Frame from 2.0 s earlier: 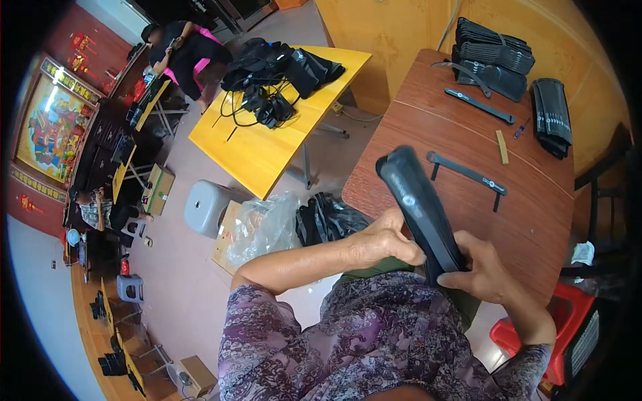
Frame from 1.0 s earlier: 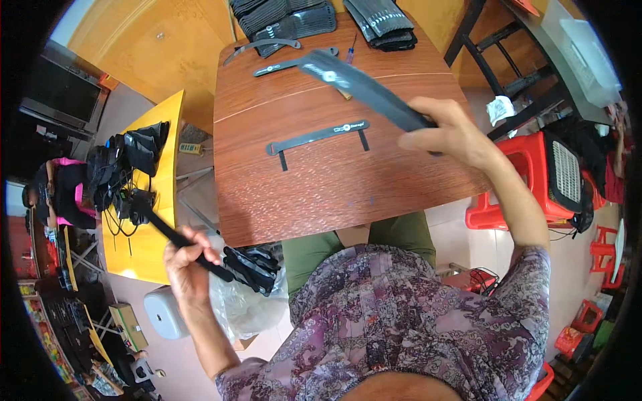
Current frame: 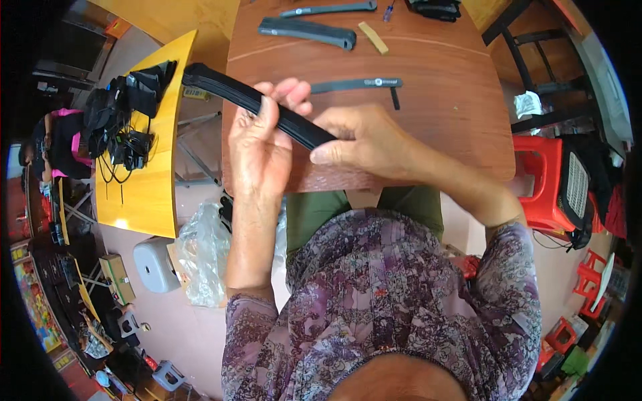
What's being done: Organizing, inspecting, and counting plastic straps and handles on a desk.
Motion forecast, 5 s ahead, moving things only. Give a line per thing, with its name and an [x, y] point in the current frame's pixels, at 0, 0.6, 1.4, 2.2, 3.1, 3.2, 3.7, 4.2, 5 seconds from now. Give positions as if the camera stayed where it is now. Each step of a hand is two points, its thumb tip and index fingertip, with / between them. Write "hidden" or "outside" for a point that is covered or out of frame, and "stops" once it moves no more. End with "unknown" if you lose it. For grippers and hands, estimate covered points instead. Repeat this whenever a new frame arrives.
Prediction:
stack of black straps: [263, 106] [305, 136] [297, 134] [310, 137] [290, 134] [289, 136] [292, 128] [330, 108] [323, 128]
small blue-handled screwdriver: [389, 9] [389, 9] [389, 9] [389, 9] [389, 9] [389, 9] [397, 39] [407, 92] [432, 160]
left hand: [265, 98]/[268, 86] [292, 121]/[286, 106] [325, 145]/[317, 128] [314, 132]/[317, 132] [331, 160]/[316, 136] [330, 162]/[315, 138] [328, 149]/[317, 130] [365, 143]/[358, 110] [347, 138]/[344, 123]
right hand: [321, 155]/[317, 141] [375, 178]/[364, 168] [362, 179]/[347, 163] [372, 179]/[376, 175] [410, 122]/[405, 111] [421, 85]/[419, 82] [386, 17]/[397, 19] [423, 128]/[422, 127] [432, 175]/[421, 159]

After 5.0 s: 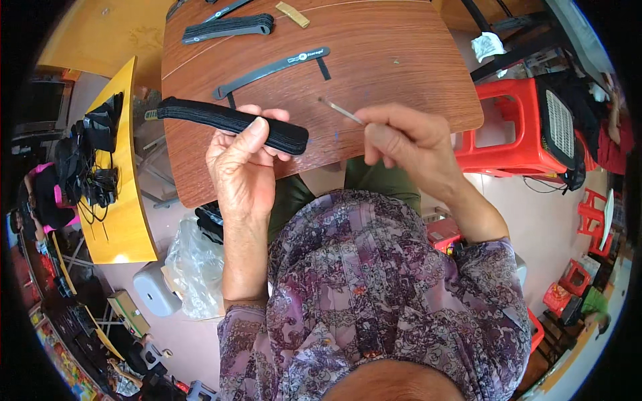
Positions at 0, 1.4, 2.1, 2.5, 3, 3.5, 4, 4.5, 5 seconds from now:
stack of black straps: [234, 120] [203, 130] [192, 147] [189, 141] [184, 145] [183, 145] [177, 149] [197, 144] [211, 129]
small blue-handled screwdriver: [358, 120] [300, 133] [271, 128] [266, 127] [259, 127] [259, 127] [236, 131] [257, 119] [301, 79]
left hand: [260, 123]/[257, 108] [254, 128]/[242, 103] [253, 133]/[228, 110] [222, 134]/[216, 115] [229, 140]/[215, 118] [243, 138]/[218, 118] [252, 138]/[218, 120] [282, 142]/[250, 122] [252, 136]/[248, 113]
right hand: [369, 138]/[353, 123] [336, 141]/[301, 122] [328, 144]/[275, 121] [318, 142]/[269, 122] [309, 140]/[264, 121] [312, 141]/[265, 122] [276, 144]/[246, 131] [291, 116]/[260, 110] [314, 94]/[299, 82]

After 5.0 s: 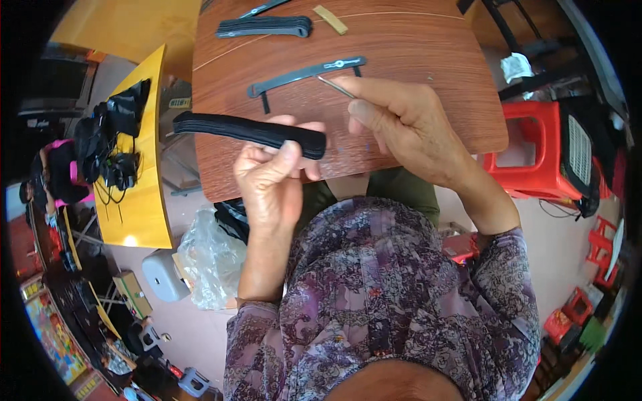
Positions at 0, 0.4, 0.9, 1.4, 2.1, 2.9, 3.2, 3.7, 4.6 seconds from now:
stack of black straps: [251, 130] [265, 126] [265, 127] [270, 127] [281, 125] [294, 123] [284, 120] stops
small blue-handled screwdriver: [350, 95] [336, 139] [338, 144] [342, 143] [359, 157] [359, 164] stops
left hand: [292, 142]/[288, 118] [267, 135]/[286, 115] [264, 132]/[287, 117] [277, 131]/[290, 118] [302, 136]/[309, 123] [302, 131]/[316, 126] [314, 135]/[315, 124] [313, 148]/[311, 131] [309, 140]/[313, 127]
right hand: [357, 109]/[342, 94] [374, 158]/[329, 120] [367, 155]/[325, 123] [367, 155]/[318, 124] [364, 165]/[332, 145] [374, 172]/[333, 134] [371, 162]/[337, 130] [366, 179]/[335, 151] [365, 176]/[334, 140]

